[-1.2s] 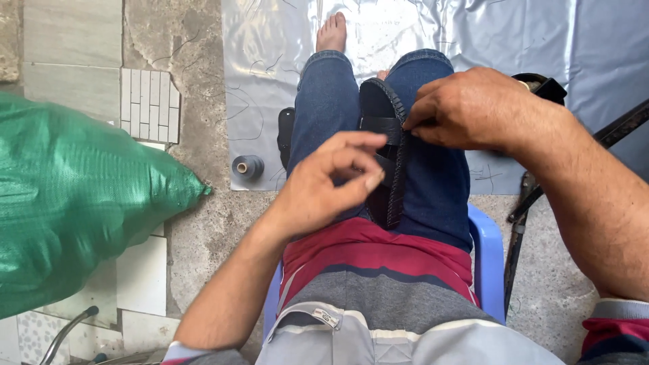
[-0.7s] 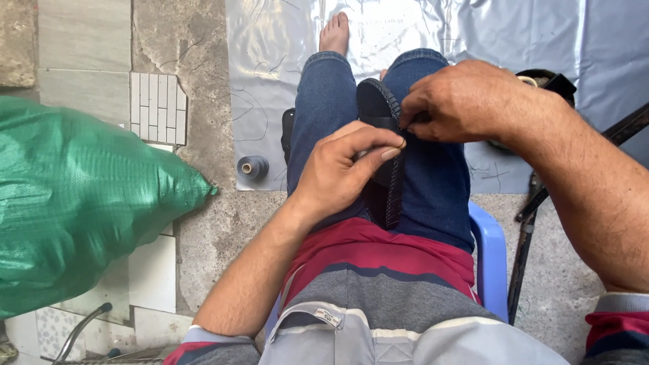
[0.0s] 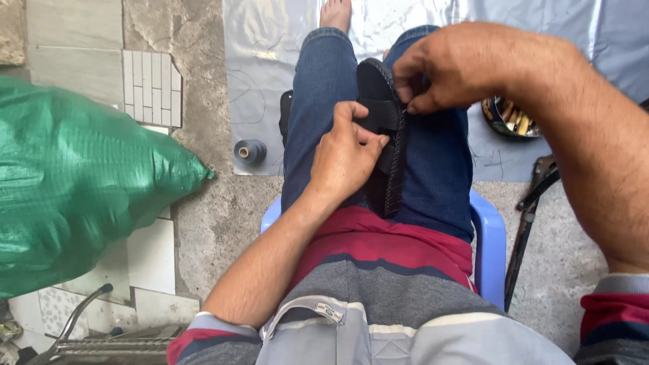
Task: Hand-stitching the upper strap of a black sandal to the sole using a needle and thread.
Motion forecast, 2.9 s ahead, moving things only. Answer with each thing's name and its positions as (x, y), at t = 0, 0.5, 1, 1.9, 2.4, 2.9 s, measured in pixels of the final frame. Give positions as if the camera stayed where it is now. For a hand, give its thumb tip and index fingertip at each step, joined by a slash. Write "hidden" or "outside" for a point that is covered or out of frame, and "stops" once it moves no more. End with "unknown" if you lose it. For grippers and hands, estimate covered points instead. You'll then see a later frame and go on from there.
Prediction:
white-handled stitching needle: hidden hidden (356, 153) (336, 136) (346, 144) hidden
length of dark thread: hidden hidden hidden (414, 102) (417, 112) (406, 123)
left hand: (383, 140)/(363, 116) (384, 143)/(365, 127) (378, 145)/(362, 135) (361, 158)/(363, 139) (382, 142)/(384, 101) (382, 139)/(391, 130)
right hand: (421, 108)/(413, 104) (397, 99)/(411, 101) (403, 122)/(406, 108) (463, 101)/(438, 83) (471, 113)/(434, 83) (423, 107)/(426, 109)

